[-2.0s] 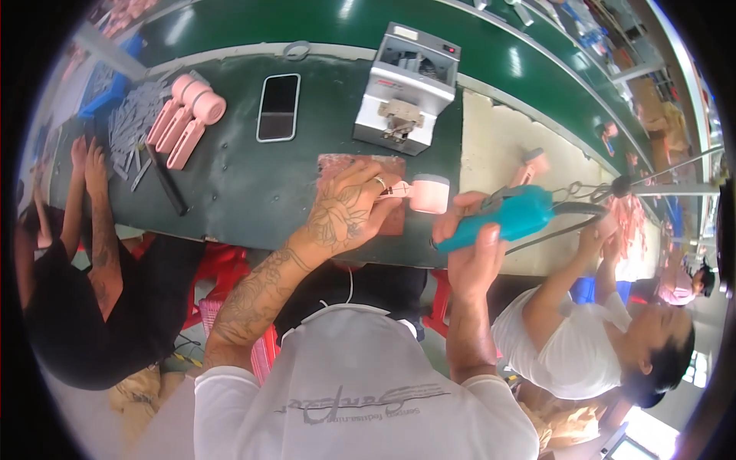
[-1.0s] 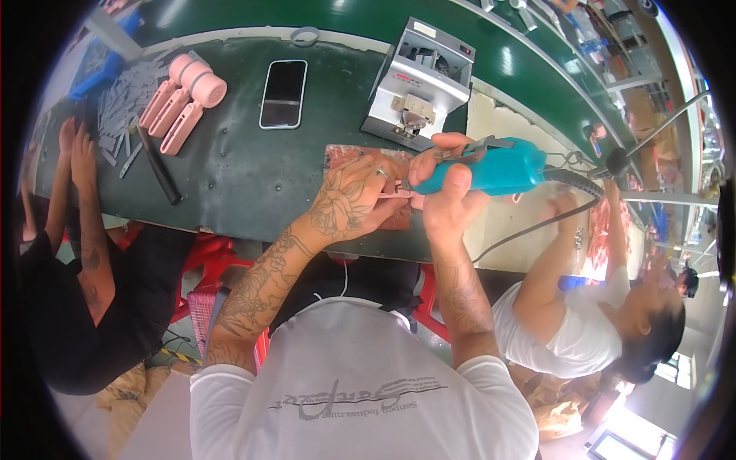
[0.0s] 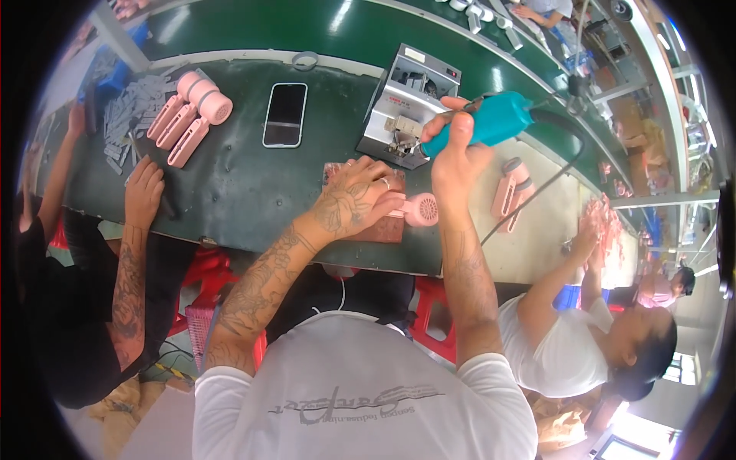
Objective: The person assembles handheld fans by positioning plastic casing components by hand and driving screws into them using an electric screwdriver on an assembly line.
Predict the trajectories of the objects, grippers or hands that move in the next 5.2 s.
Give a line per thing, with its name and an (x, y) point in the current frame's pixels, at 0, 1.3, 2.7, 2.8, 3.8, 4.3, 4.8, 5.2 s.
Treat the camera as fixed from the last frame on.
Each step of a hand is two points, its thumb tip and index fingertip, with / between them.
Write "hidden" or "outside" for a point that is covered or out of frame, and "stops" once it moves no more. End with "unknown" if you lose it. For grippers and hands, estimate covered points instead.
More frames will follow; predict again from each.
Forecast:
teal electric screwdriver: (481, 124) (462, 151) (478, 169) (477, 172) (494, 206) (481, 256) (479, 280) (480, 268)
pink handheld fan: (403, 208) (399, 199) (399, 195) (400, 196) (411, 221) (197, 127) (180, 153) (180, 153)
pink handheld fan: (507, 187) (507, 187) (507, 187) (507, 187) hidden hidden (478, 155) (474, 184)
left hand: (398, 211)/(395, 188) (396, 210)/(388, 182) (388, 201)/(397, 176) (389, 202)/(397, 177) (386, 228)/(395, 210) (210, 135)/(200, 123) (469, 192)/(460, 170) (447, 213)/(446, 194)
right hand: (457, 110)/(442, 106) (434, 145)/(427, 147) (449, 158)/(439, 152) (446, 162)/(437, 154) (474, 197)/(457, 184) (457, 259)/(442, 233) (448, 288)/(440, 259) (453, 276)/(444, 250)

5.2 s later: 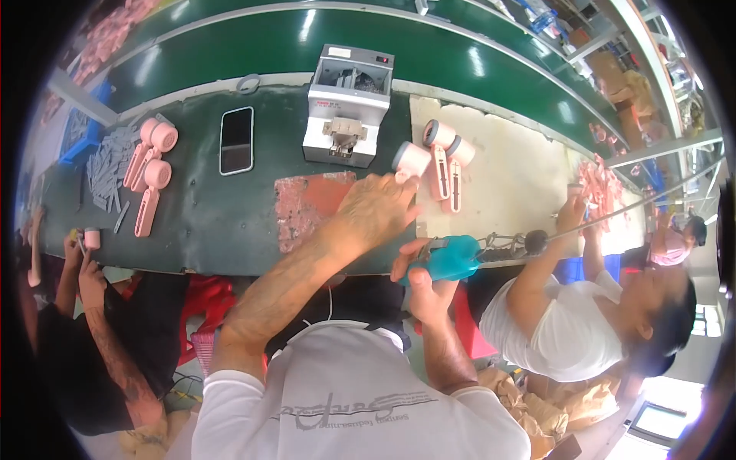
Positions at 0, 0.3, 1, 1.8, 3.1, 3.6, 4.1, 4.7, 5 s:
teal electric screwdriver: (446, 260) (435, 215) (398, 101) (405, 133) (386, 93) (409, 152) (406, 156) (449, 255) (448, 257)
pink handheld fan: (406, 170) (345, 206) (331, 206) (337, 199) (337, 198) (337, 198) (334, 197) (247, 208) (152, 176)
left hand: (413, 205)/(410, 185) (340, 219)/(349, 188) (353, 212)/(352, 186) (357, 212)/(341, 193) (346, 202)/(347, 184) (344, 204)/(345, 186) (341, 200)/(345, 184) (260, 213)/(266, 204) (161, 185)/(151, 174)
right hand: (411, 273)/(407, 245) (399, 221)/(399, 206) (367, 102)/(363, 94) (365, 138)/(367, 133) (352, 95)/(353, 103) (370, 157)/(372, 147) (370, 164)/(370, 162) (439, 270)/(410, 225) (422, 271)/(409, 239)

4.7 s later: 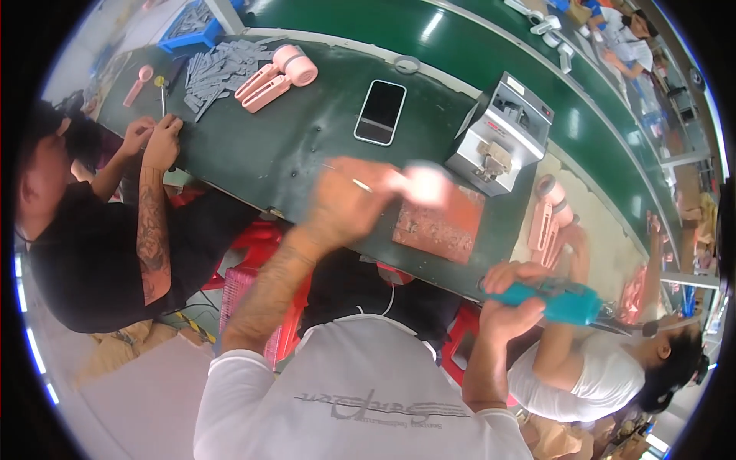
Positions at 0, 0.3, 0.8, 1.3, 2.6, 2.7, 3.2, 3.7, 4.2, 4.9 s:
teal electric screwdriver: (550, 301) (538, 302) (522, 316) (541, 308) (564, 182) (563, 176) (546, 147) (552, 185) (542, 182) (546, 146)
pink handheld fan: (403, 184) (284, 101) (287, 111) (287, 111) hidden hidden hidden hidden hidden hidden
pink handheld fan: (544, 210) (544, 210) (543, 204) (541, 220) (479, 219) stops
left hand: (385, 191)/(394, 185) (279, 115)/(274, 99) (552, 227)/(534, 194) (525, 229)/(527, 213) (466, 224)/(466, 202) (467, 226)/(469, 202) (469, 226)/(474, 197) (469, 226)/(473, 198) (470, 226)/(462, 196) (467, 218)/(476, 200)
right hand: (543, 311)/(523, 264) (521, 306)/(508, 273) (501, 321)/(491, 287) (520, 310)/(508, 278) (542, 171)/(530, 154) (542, 163)/(529, 149) (522, 136)/(513, 135) (525, 172)/(517, 162) (516, 172)/(509, 175) (522, 132)/(516, 133)

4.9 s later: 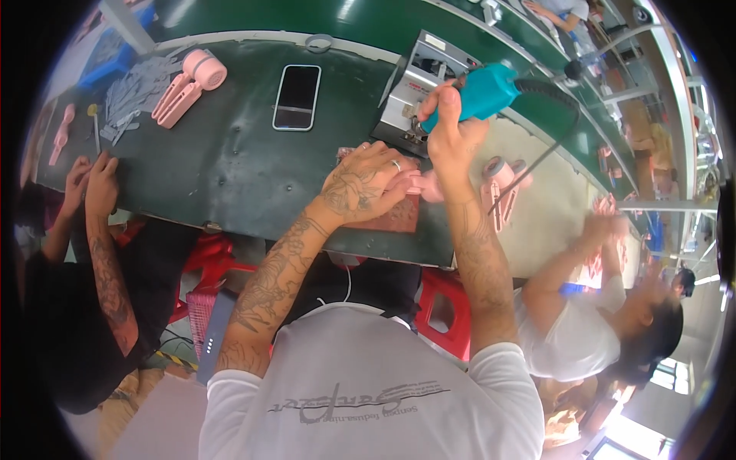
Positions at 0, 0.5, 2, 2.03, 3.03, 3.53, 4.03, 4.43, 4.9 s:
teal electric screwdriver: (474, 97) (491, 152) (513, 239) (514, 241) (500, 255) (517, 143) (467, 90) (482, 91) (483, 116)
pink handheld fan: (414, 183) (412, 180) (194, 136) (190, 131) hidden hidden hidden hidden hidden
pink handheld fan: (495, 190) (495, 190) hidden hidden (491, 185) (420, 187) (413, 184) stops
left hand: (404, 187)/(410, 167) (398, 184)/(408, 164) (208, 141)/(205, 133) (201, 142)/(197, 129) (475, 193)/(462, 178) (401, 190)/(400, 174) (405, 198)/(401, 167) stops
right hand: (445, 88)/(439, 90) (465, 144)/(453, 136) (506, 244)/(484, 217) (500, 243)/(482, 218) (476, 260)/(466, 233) (493, 133)/(470, 116) (439, 83)/(431, 87) (454, 80)/(443, 80) (452, 103)/(440, 104)

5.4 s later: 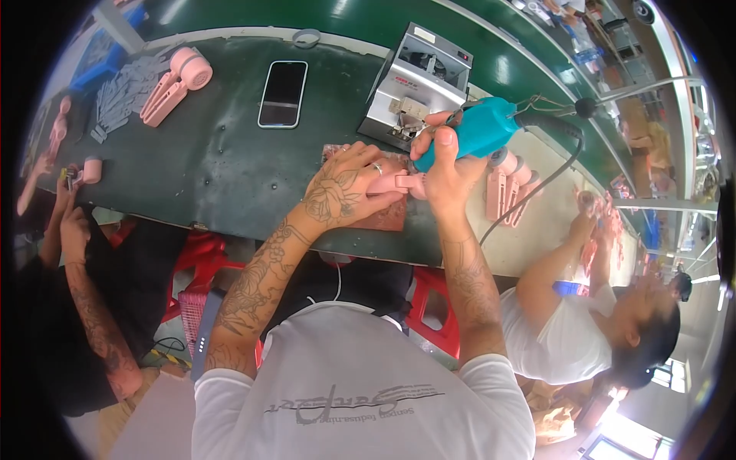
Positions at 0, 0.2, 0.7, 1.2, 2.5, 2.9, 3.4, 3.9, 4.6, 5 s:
teal electric screwdriver: (471, 133) (470, 134) (473, 115) (462, 91) (479, 157) (522, 263) (485, 266) (491, 281) (487, 98) (463, 89)
pink handheld fan: (404, 182) (403, 182) (403, 180) (402, 180) (397, 178) (264, 128) (166, 123) stops
pink handheld fan: (497, 182) (497, 182) (497, 182) (497, 182) (497, 182) (497, 182) (497, 182) (489, 166) (403, 187) (403, 182)
left hand: (394, 198)/(392, 167) (394, 196)/(383, 169) (397, 196)/(396, 165) (393, 188)/(393, 165) (387, 182)/(394, 167) (250, 140)/(254, 132) (469, 190)/(455, 172) (490, 178)/(475, 167) (393, 193)/(399, 171) (398, 193)/(400, 164)
right hand: (438, 126)/(431, 119) (436, 128)/(430, 130) (439, 102)/(429, 107) (432, 83)/(426, 87) (449, 149)/(436, 148) (520, 268)/(492, 228) (461, 277)/(445, 239) (472, 288)/(459, 257) (463, 85)/(446, 79) (433, 77)/(425, 85)

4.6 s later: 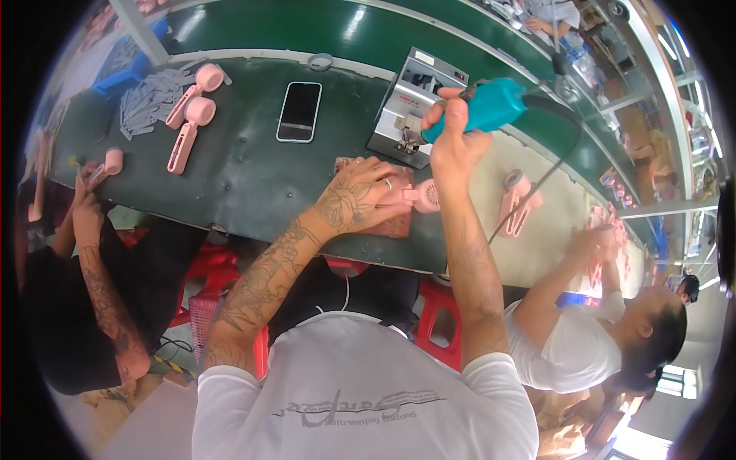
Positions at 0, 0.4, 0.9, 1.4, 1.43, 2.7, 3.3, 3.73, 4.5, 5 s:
teal electric screwdriver: (478, 109) (458, 103) (474, 141) (465, 142) (465, 141) (481, 163) (473, 165) (504, 226) (487, 273) (497, 270)
pink handheld fan: (408, 197) (408, 191) (409, 189) (405, 188) (405, 188) (406, 189) (409, 187) (402, 205) (220, 113) (220, 113)
pink handheld fan: (512, 200) (512, 200) (512, 200) (512, 200) (512, 200) (512, 200) (512, 200) (512, 200) (498, 189) (474, 185)
left hand: (400, 203)/(404, 182) (403, 203)/(405, 176) (402, 204)/(401, 177) (402, 204)/(395, 180) (401, 204)/(394, 180) (392, 193)/(405, 175) (393, 196)/(404, 177) (378, 214)/(388, 203) (509, 204)/(483, 194) (469, 193)/(459, 182)
right hand: (456, 99)/(443, 95) (431, 94)/(425, 102) (444, 129)/(436, 130) (433, 136)/(431, 145) (432, 136)/(431, 145) (453, 153)/(442, 149) (439, 161)/(435, 163) (482, 228)/(459, 203) (462, 280)/(449, 253) (477, 274)/(461, 249)

